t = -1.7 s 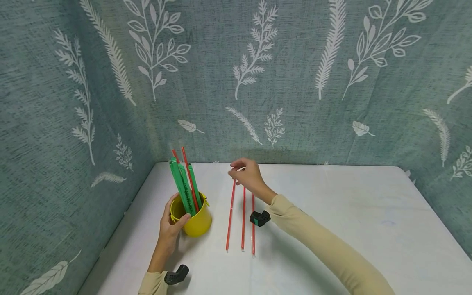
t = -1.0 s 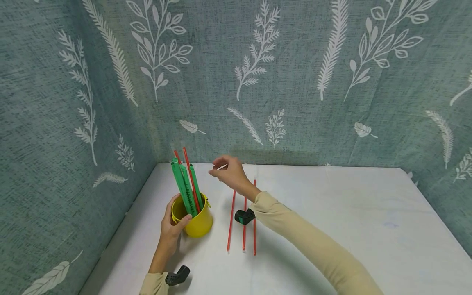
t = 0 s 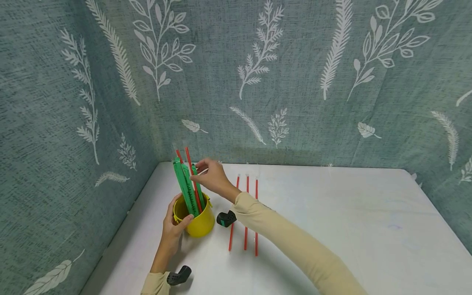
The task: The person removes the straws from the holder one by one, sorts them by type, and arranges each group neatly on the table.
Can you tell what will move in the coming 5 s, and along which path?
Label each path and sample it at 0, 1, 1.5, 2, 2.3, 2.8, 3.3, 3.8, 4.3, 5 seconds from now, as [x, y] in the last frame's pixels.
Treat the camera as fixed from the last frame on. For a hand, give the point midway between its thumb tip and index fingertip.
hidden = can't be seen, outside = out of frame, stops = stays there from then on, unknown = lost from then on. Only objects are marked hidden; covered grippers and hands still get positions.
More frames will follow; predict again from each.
red wrapped straw: [194, 181] [196, 179] [198, 166] [201, 150] [212, 151] [229, 155] [242, 162] [256, 170] [261, 179] [266, 193]
right hand: [188, 172] [190, 177] [191, 161] [196, 145] [206, 145] [222, 147] [235, 153] [249, 159] [252, 166] [257, 177]

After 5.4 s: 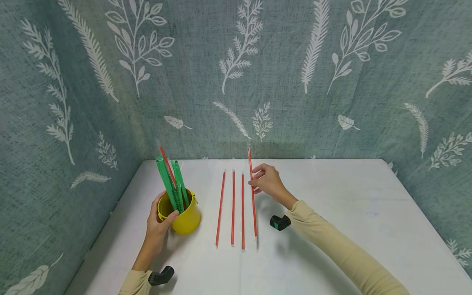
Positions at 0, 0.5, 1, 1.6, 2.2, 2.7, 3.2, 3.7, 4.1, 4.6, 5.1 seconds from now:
red wrapped straw: [253, 193] [253, 198] [254, 201] [254, 205] [252, 209] stops
right hand: [244, 177] [245, 182] [245, 185] [246, 189] [244, 195] [244, 192] [236, 183] [222, 171] [210, 165] [193, 160] [175, 161]

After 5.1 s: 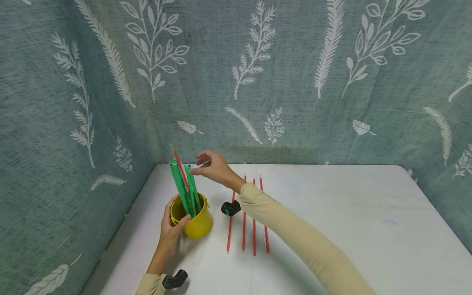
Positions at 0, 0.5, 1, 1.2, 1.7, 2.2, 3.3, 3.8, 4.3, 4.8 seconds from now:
red wrapped straw: [184, 180] [185, 180] [187, 181] [188, 180] [186, 172] [182, 162] [208, 156] [224, 161] [242, 169] [255, 177]
right hand: [188, 165] [176, 168] [178, 171] [179, 171] [176, 161] [172, 147] [200, 138] [216, 141] [233, 146] [245, 154]

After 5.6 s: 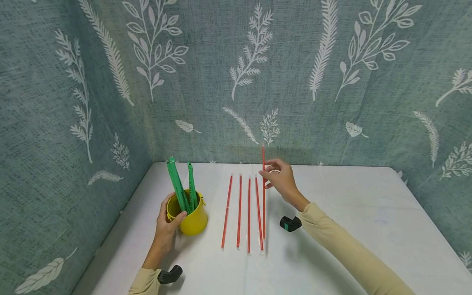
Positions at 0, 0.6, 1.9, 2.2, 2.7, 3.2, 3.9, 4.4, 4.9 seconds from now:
red wrapped straw: [264, 193] [268, 201] [272, 212] stops
right hand: [255, 167] [260, 176] [263, 192] [263, 192] [263, 191] [257, 182] [231, 175] [211, 172] [194, 177]

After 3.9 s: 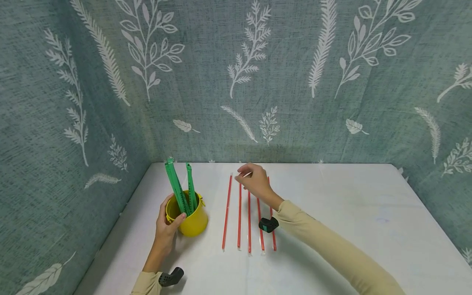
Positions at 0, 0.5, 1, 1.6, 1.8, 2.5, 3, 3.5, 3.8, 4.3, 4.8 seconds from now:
green wrapped straw: [192, 190] [192, 190] [192, 190] [191, 189] [192, 190] [199, 177] [212, 164] [232, 164] [244, 166] [259, 173] [269, 181]
right hand: [231, 175] [210, 173] [193, 178] [186, 186] [186, 185] [193, 170] [207, 153] [226, 149] [237, 150] [251, 157] [261, 162]

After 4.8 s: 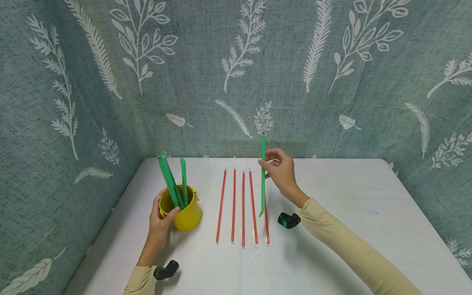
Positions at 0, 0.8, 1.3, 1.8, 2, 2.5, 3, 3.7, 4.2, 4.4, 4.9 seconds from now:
green wrapped straw: [263, 175] [275, 191] [278, 201] [276, 204] stops
right hand: [255, 157] [267, 172] [268, 182] [266, 187] [265, 188] [268, 187] [262, 178] [236, 169] [218, 166] [212, 165] [198, 167]

